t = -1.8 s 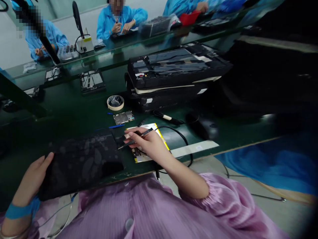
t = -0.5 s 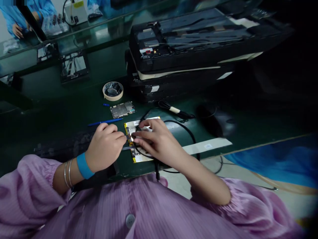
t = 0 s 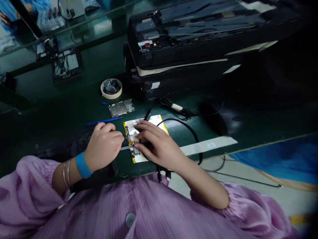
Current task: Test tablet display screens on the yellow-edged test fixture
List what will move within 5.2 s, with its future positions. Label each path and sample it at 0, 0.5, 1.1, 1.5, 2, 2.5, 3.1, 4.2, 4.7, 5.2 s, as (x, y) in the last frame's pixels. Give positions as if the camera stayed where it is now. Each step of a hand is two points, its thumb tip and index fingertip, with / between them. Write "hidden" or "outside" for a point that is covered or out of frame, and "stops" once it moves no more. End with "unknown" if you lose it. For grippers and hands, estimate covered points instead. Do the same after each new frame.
left hand: (196, 137)/(196, 143) (196, 136)/(196, 144) (197, 135)/(198, 142) (201, 142)/(198, 144) (221, 145)/(220, 146) (203, 139)/(204, 139) (203, 141)/(204, 141) (98, 175)/(88, 159) (144, 166)/(149, 151) (126, 178)/(135, 162)
right hand: (210, 142)/(212, 141) (210, 143)/(209, 140) (211, 144)/(204, 139) (215, 141)/(202, 136) (226, 139)/(232, 151) (216, 145)/(207, 138) (215, 145)/(207, 141) (219, 127)/(212, 123) unknown

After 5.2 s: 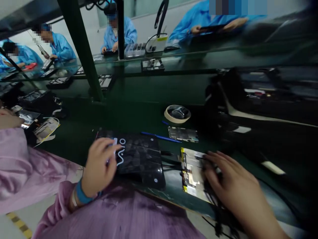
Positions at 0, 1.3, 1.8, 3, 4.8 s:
black tablet display screen: (130, 158) (133, 163) (132, 158) (146, 132) (158, 145)
clear protective film: (130, 158) (133, 163) (132, 158) (154, 178) (165, 198)
left hand: (186, 152)/(195, 145) (176, 157)/(162, 135) (170, 150)/(161, 134) (173, 200)/(169, 195) (174, 181)/(184, 160)
right hand: (280, 165)/(277, 157) (247, 191)/(245, 181) (244, 190)/(239, 177) (263, 183)/(261, 169) unknown

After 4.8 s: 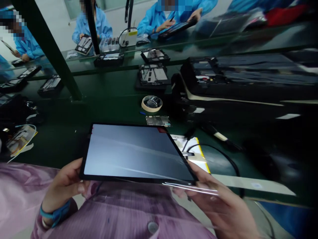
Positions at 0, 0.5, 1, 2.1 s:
black tablet display screen: (134, 153) (135, 157) (137, 143) (136, 142)
clear protective film: (147, 206) (148, 209) (139, 185) (139, 181)
left hand: (158, 185)/(167, 161) (160, 183)/(170, 162) (163, 170)/(166, 154) (158, 174)/(162, 161)

